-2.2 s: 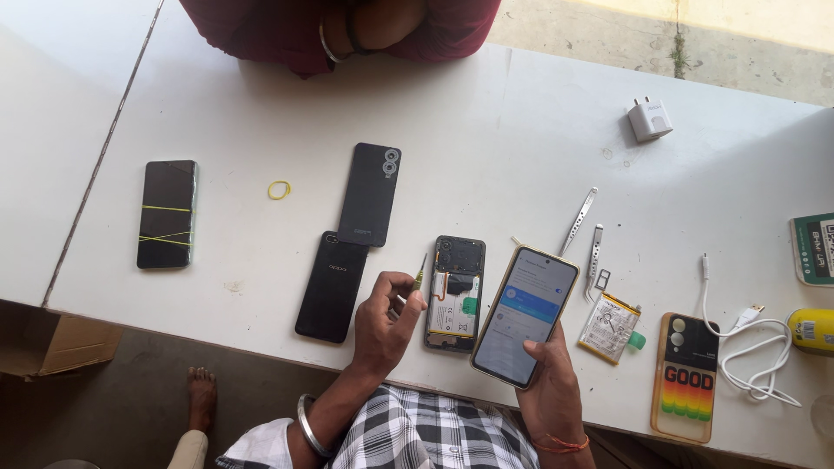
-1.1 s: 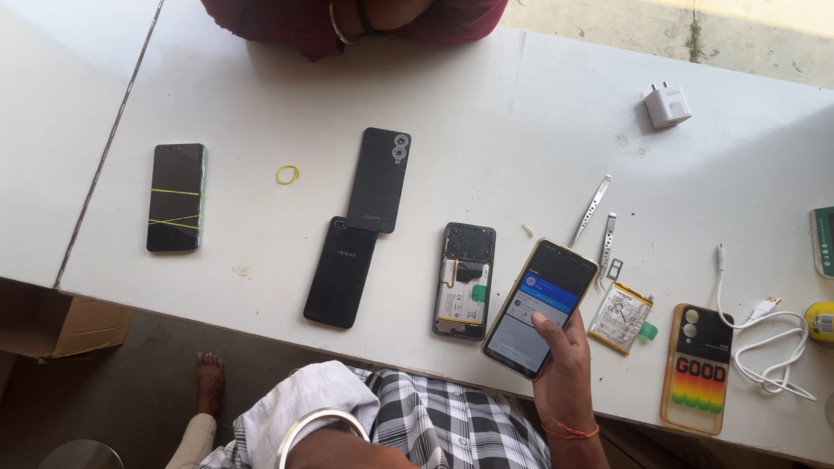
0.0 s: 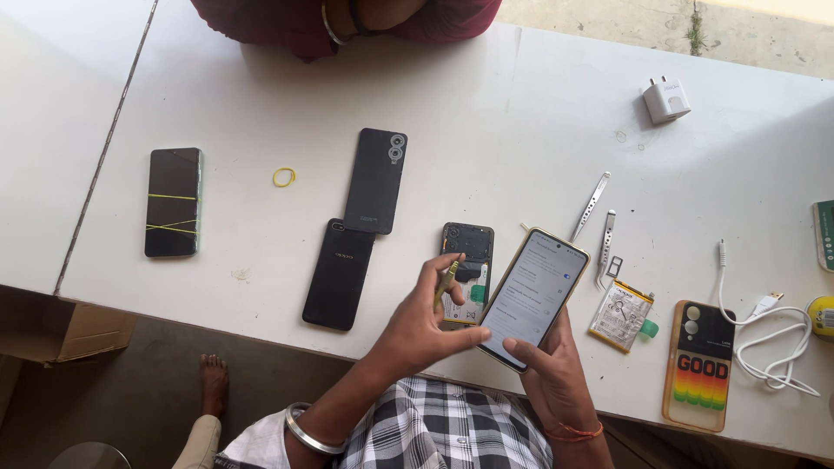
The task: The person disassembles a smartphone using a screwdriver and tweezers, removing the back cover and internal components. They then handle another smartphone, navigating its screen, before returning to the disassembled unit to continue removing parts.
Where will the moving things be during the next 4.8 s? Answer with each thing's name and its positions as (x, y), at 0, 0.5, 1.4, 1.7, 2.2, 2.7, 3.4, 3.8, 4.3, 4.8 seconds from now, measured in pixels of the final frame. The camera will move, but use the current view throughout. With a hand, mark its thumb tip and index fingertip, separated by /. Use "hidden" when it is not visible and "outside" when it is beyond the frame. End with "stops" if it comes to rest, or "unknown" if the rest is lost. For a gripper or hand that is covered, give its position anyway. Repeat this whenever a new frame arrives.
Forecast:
smartphone in a yellowish case with lit screen: (533, 300) (533, 299) (530, 297) (532, 300) (535, 307) (530, 309) (527, 308) (525, 306) (527, 310) (591, 334)
yellow-green precision screwdriver: (447, 278) (455, 274) (418, 274) stops
left hand: (487, 332)/(456, 255) (496, 339)/(457, 240) (443, 287)/(421, 242) (422, 276)/(408, 243) (417, 276)/(408, 247) stops
right hand: (512, 341)/(535, 289) (534, 353)/(533, 292) (533, 360)/(531, 289) (538, 344)/(538, 286) (545, 325)/(541, 285) (538, 313)/(533, 290) (532, 344)/(531, 288) (540, 326)/(533, 287) (550, 334)/(538, 291) (605, 331)/(597, 316)

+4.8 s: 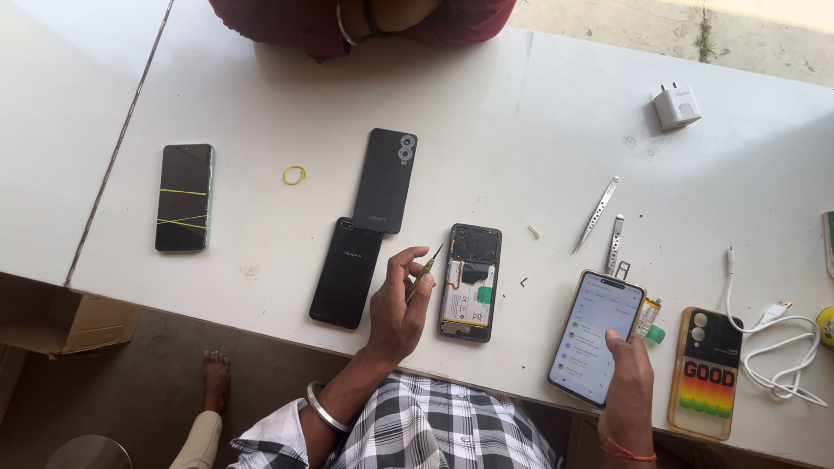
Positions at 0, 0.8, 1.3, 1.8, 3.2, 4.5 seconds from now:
smartphone in a yellowish case with lit screen: (597, 339) (586, 332) (584, 322) (573, 339) (589, 336) (589, 336)
yellow-green precision screwdriver: (421, 276) (424, 276) (426, 276) (425, 276) (543, 304) (500, 332)
left hand: (426, 278)/(420, 250) (426, 277)/(420, 251) (427, 277)/(420, 249) (426, 278)/(421, 251) (488, 305)/(470, 253) (461, 332)/(464, 271)
right hand: (612, 336)/(603, 321) (576, 333)/(632, 330) (534, 333)/(638, 317) (536, 364)/(617, 333) (569, 316)/(569, 304) (533, 332)/(539, 320)

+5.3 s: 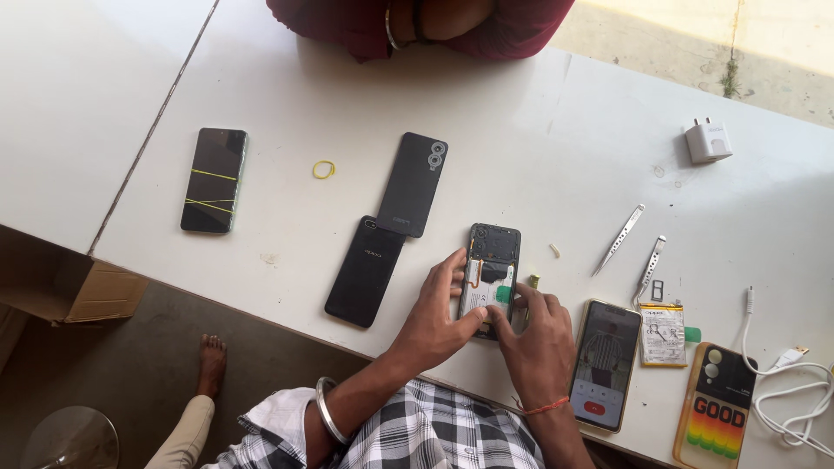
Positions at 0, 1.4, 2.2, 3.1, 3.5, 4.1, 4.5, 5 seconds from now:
opened smartphone with exposed battery: (489, 283) (455, 318) (454, 317) (491, 316) (502, 321) (486, 312) (469, 308) (472, 309)
straight metal tweezers: (619, 238) (558, 325) (675, 416) (518, 363) (525, 360) (544, 350) (594, 292) (566, 273)
left hand: (481, 312)/(458, 249) (450, 277)/(483, 277) (446, 282)/(477, 278) (460, 255)/(520, 276) (476, 263)/(533, 288) (448, 254)/(510, 273) (426, 249)/(491, 264) (428, 250)/(492, 268)
right hand: (493, 309)/(520, 288) (573, 329)/(550, 319) (640, 400)/(655, 387) (513, 374)/(517, 363) (519, 375)/(522, 372) (534, 361)/(539, 353) (577, 298)/(597, 286) (501, 320)/(513, 315)

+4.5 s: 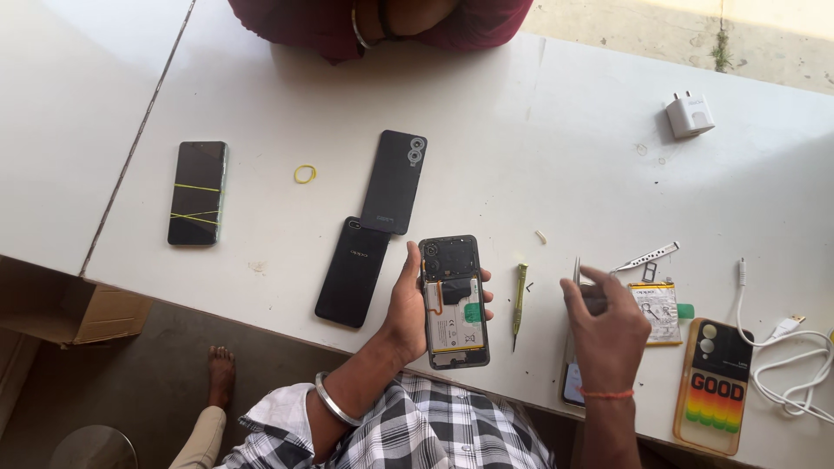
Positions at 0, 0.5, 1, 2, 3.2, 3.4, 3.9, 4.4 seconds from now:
opened smartphone with exposed battery: (453, 301) (456, 303) (462, 313) (462, 321) (476, 330) stops
straight metal tweezers: (577, 276) (548, 262) stops
left hand: (408, 245)/(476, 256) (411, 246)/(477, 259) (472, 311)/(491, 274) (469, 327)/(492, 275) (481, 343)/(512, 280) (481, 343)/(509, 282) (486, 336)/(510, 284) (481, 339)/(497, 311)
right hand: (565, 283)/(584, 270) (489, 310)/(502, 305) (488, 327)/(493, 321) (487, 321)/(497, 329) (514, 302)/(512, 307) (514, 301)/(510, 313) (505, 300)/(515, 308) (496, 308)/(514, 312)

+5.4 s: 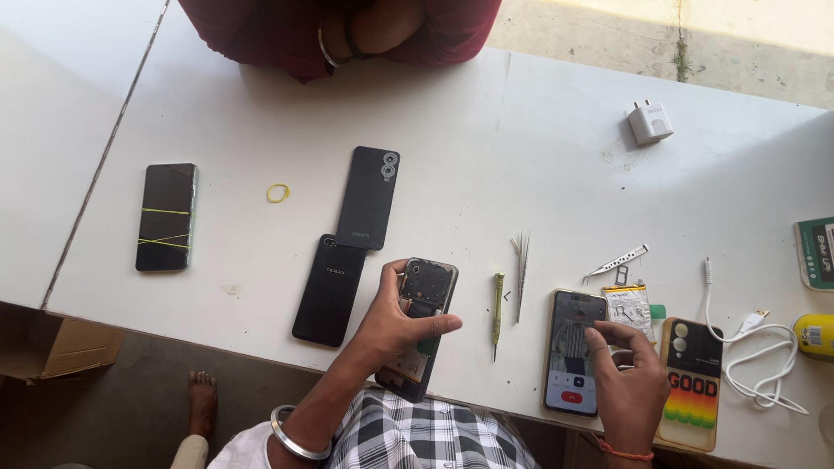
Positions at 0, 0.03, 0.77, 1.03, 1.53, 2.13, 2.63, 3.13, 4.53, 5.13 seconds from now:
smartphone in a yellowish case with lit screen: (576, 353) (576, 353) (605, 294) (583, 221) (578, 237) stops
opened smartphone with exposed battery: (417, 328) (417, 328) (405, 323) (405, 323) (395, 313) (387, 314) (426, 325) (450, 325) (448, 339) (441, 336)
left hand: (453, 319)/(411, 266) (453, 319)/(411, 266) (438, 311)/(399, 263) (436, 310)/(399, 264) (427, 298)/(385, 255) (421, 301)/(373, 252) (464, 327)/(416, 261) (480, 351)/(441, 270) (490, 361)/(463, 287) (487, 351)/(459, 285)
right hand: (590, 332)/(605, 328) (585, 335)/(611, 330) (569, 298)/(654, 282) (558, 226)/(634, 216) (588, 267)/(634, 254) (617, 317)/(624, 308) (618, 314)/(632, 315) (563, 323)/(554, 309) (500, 335)/(506, 329) (496, 330)/(500, 324)

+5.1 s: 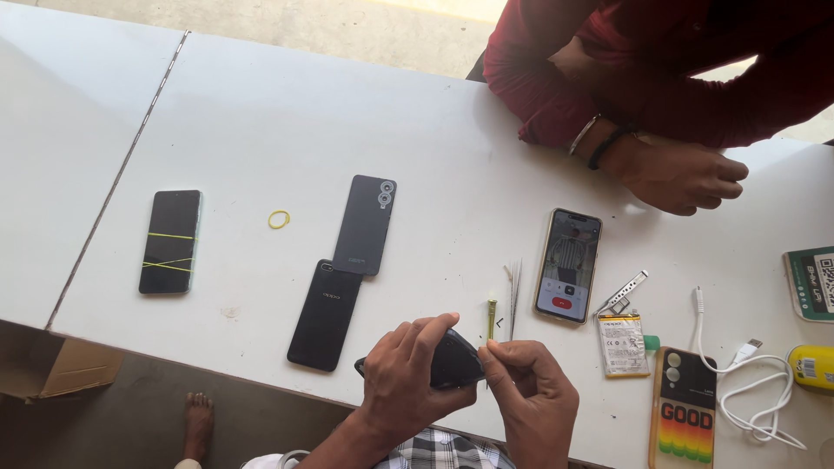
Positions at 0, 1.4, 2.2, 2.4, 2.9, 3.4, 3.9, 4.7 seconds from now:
opened smartphone with exposed battery: (430, 363) (424, 371) (424, 380) (420, 385) (422, 376) (422, 365) (423, 372) (405, 367)
left hand: (477, 380)/(448, 314) (457, 403)/(474, 330) (458, 424)/(482, 350) (449, 430)/(477, 355) (457, 416)/(478, 337) (451, 401)/(481, 331) (452, 408)/(477, 336) (438, 399)/(442, 319)
right hand: (486, 358)/(490, 352) (494, 388)/(491, 380) (492, 410)/(497, 395) (485, 418)/(493, 404) (489, 398)/(492, 389) (489, 392)/(491, 378) (490, 388)/(496, 381) (561, 349)/(553, 352)

